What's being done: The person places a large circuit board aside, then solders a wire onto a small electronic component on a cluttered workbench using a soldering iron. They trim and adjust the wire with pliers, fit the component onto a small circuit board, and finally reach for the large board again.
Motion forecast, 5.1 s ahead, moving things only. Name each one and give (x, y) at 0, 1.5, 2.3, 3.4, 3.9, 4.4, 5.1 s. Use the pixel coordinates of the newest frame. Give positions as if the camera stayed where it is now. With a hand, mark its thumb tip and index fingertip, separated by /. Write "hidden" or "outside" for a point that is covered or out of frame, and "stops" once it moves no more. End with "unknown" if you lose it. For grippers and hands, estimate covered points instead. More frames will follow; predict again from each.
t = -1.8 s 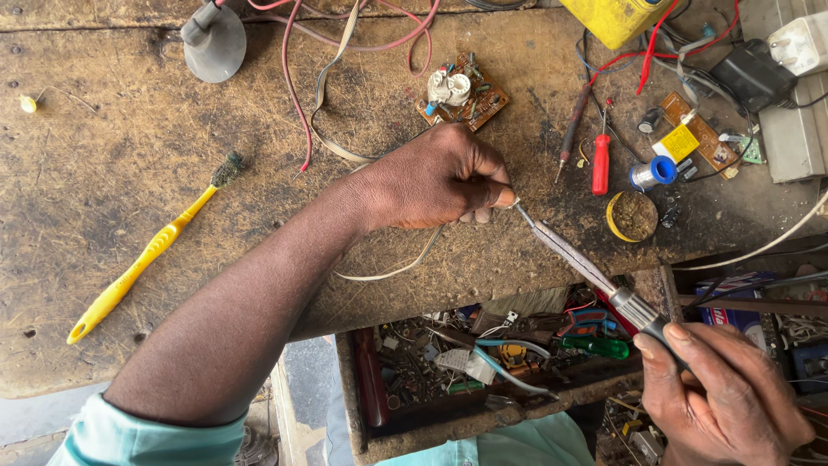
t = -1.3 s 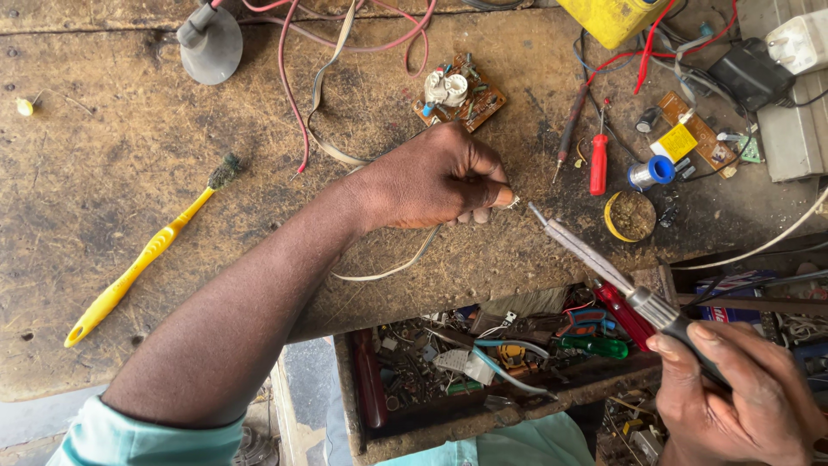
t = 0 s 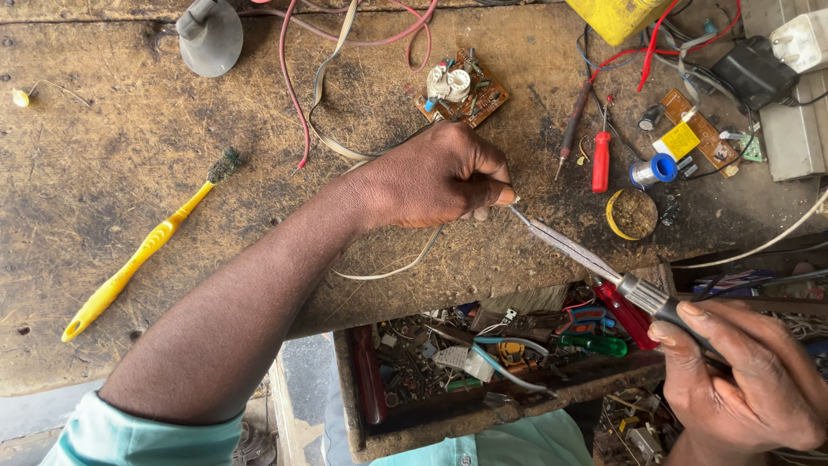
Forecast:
soldering iron: (626, 285) (629, 283) (636, 269) outside hidden hidden hidden
thin grey ribbon cable with white connector: (399, 269) (399, 270) (399, 269) (368, 272) (378, 268) (382, 271) (392, 263)
left hand: (507, 199)/(505, 201) (508, 200)/(501, 204) (505, 200)/(504, 204) (474, 209)/(488, 201) (491, 191)/(508, 190) (480, 197)/(498, 201) (499, 193)/(520, 191)
right hand: (660, 319)/(694, 307) (668, 312)/(700, 296) (685, 287)/(696, 277) outside unknown

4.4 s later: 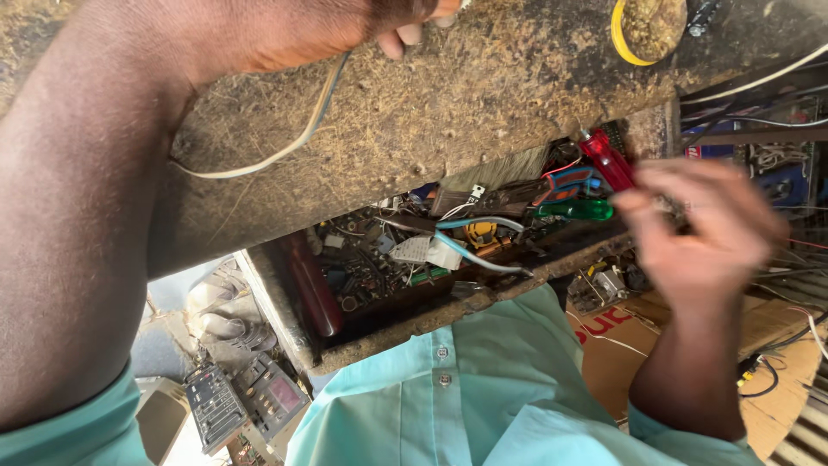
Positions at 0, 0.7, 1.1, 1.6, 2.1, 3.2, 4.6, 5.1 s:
blue-handled pliers: (442, 230) (445, 226) (511, 231) (583, 193) (501, 187) (500, 183) (497, 184) (506, 183)
thin grey ribbon cable with white connector: (287, 150) (306, 136) (308, 130) (307, 137) (317, 158) (320, 162) (322, 171) (324, 168)
left hand: (415, 8)/(445, 15) outside outside (463, 17)/(495, 8) (478, 62)/(507, 55) (477, 77)/(505, 72) (471, 89)/(496, 84) (473, 76)/(500, 70)
right hand: (640, 189)/(659, 174) (477, 248)/(453, 217) (532, 243)/(514, 217) (600, 214)/(558, 153) (502, 205)/(482, 163) (502, 200)/(477, 164) (513, 187)/(475, 171) (514, 197)/(484, 169)

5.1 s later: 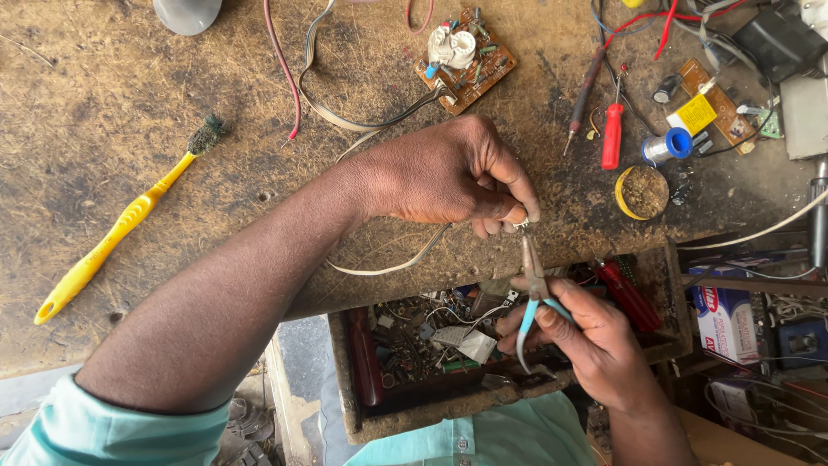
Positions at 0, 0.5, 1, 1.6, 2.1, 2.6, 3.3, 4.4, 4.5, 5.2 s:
blue-handled pliers: (537, 298) (537, 294) (548, 305) (508, 335) (502, 333) (496, 324) stops
left hand: (518, 218)/(537, 216) (519, 220)/(540, 215) (516, 229)/(537, 220) (513, 225)/(539, 209) (512, 226)/(536, 216) (517, 224)/(532, 204) (518, 205)/(537, 175) (513, 206)/(552, 155) (513, 205)/(553, 155) (522, 190)/(552, 142)
right hand: (542, 311)/(517, 284) (546, 306)/(519, 283) (548, 317)/(534, 288) (506, 346)/(508, 309) (502, 350)/(504, 312) (559, 284)/(585, 250) (534, 196)/(548, 185) (533, 204)/(547, 187) (532, 204)/(547, 190) (537, 201)/(555, 178)

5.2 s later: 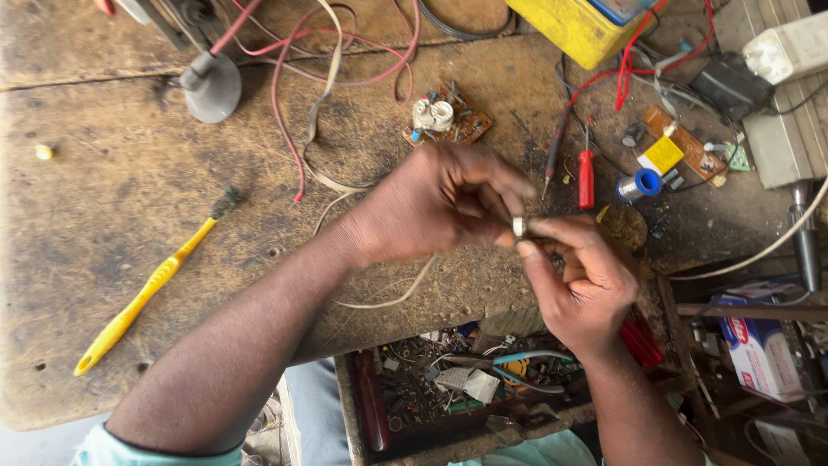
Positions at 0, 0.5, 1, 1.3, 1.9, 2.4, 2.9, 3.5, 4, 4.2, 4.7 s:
small brown circuit board with white socket: (446, 120) (446, 120) (446, 120) (462, 119) (527, 147) (530, 146) (534, 138) (530, 141) (532, 128) (530, 132) (529, 134)
thin grey ribbon cable with white connector: (397, 300) (323, 217) (339, 222) (345, 234) (347, 262) (352, 270) (346, 291) (384, 372) stops
wide beige ribbon cable with white connector: (310, 140) (310, 140) (310, 140) (310, 140) (260, 164) (255, 174) (262, 174) (266, 196) (265, 221) (267, 220) (272, 224)
left hand: (507, 234)/(530, 190) (376, 14)/outside (399, 44)/(369, 3) (417, 74)/(402, 29) (470, 178)/(495, 147) (473, 184)/(502, 146) (472, 163)/(489, 137) (497, 177)/(501, 165) (488, 163)/(508, 151) (484, 156)/(504, 150) (478, 157)/(500, 156)
right hand: (528, 243)/(540, 221) (525, 229)/(546, 189) (445, 164)/(495, 78) (458, 162)/(500, 74) (499, 201)/(592, 133) (504, 198)/(604, 130) (507, 189)/(606, 121) (509, 195)/(571, 137) (514, 187)/(535, 156) stops

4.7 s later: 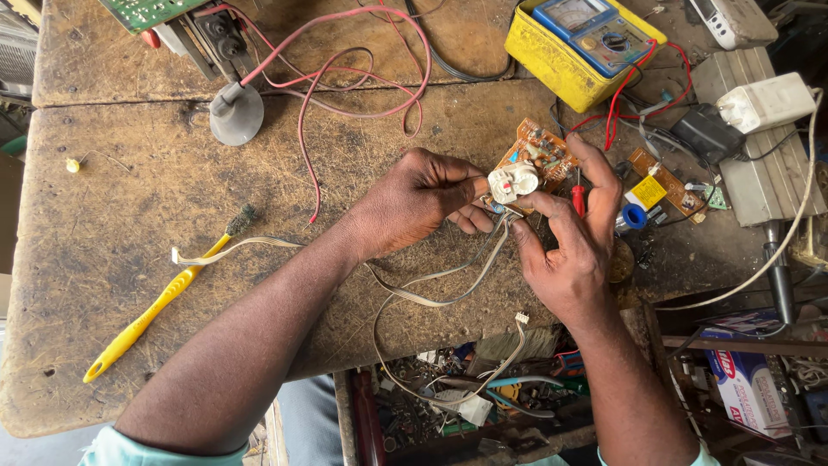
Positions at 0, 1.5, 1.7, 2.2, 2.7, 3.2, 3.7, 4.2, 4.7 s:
small brown circuit board with white socket: (527, 171) (525, 174) (525, 176) (524, 176) (515, 191) (517, 202) (520, 186) (525, 186) (518, 190)
wide beige ribbon cable with white connector: (285, 243) (294, 236) (297, 237) (300, 238) (300, 229) (292, 216) (299, 232) (293, 250) (290, 241)
left hand: (479, 188)/(499, 188) (480, 184)/(498, 184) (479, 184)/(496, 185) (479, 185)/(496, 185) (472, 195)/(494, 191) (469, 196)/(490, 200) (471, 183)/(496, 174) (478, 195)/(502, 175) (468, 191)/(497, 171)
right hand: (514, 219)/(527, 191) (550, 210)/(578, 173) (558, 201)/(577, 166) (559, 201)/(567, 165) (539, 218)/(559, 183) (537, 232)/(563, 204) (551, 214)/(564, 190) (536, 212)/(560, 190) (542, 214)/(564, 195)

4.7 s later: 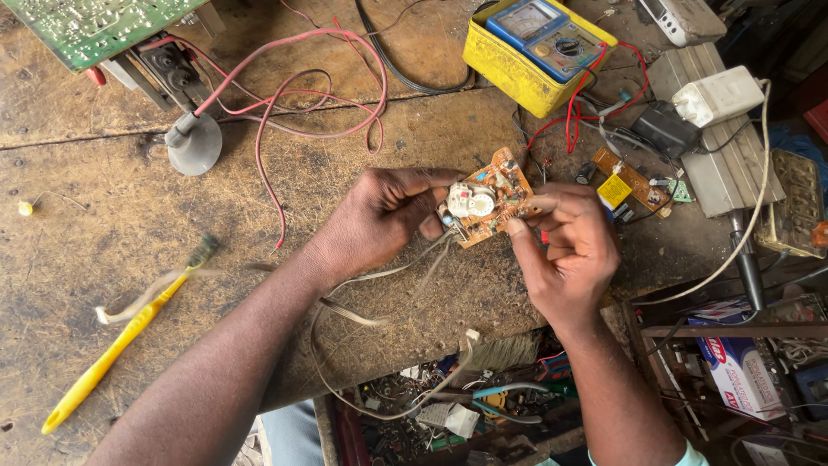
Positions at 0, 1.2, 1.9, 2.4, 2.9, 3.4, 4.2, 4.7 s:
small brown circuit board with white socket: (486, 198) (465, 206) (457, 213) (457, 212) (461, 201) (466, 200) (470, 201) (477, 204)
wide beige ribbon cable with white connector: (259, 267) (247, 260) (242, 256) (243, 259) (245, 254) (248, 245) (250, 245) (251, 256)
left hand: (437, 202)/(464, 180) (428, 194)/(450, 182) (428, 195)/(449, 187) (429, 198)/(453, 191) (419, 192)/(449, 174) (429, 178)/(443, 165) (449, 228)/(462, 185) (453, 238)/(471, 191)
right hand: (513, 219)/(531, 200) (494, 230)/(495, 211) (493, 226)/(482, 216) (498, 226)/(487, 215) (502, 232)/(509, 188) (496, 233)/(521, 189) (502, 228)/(518, 187) (510, 225)/(527, 191)

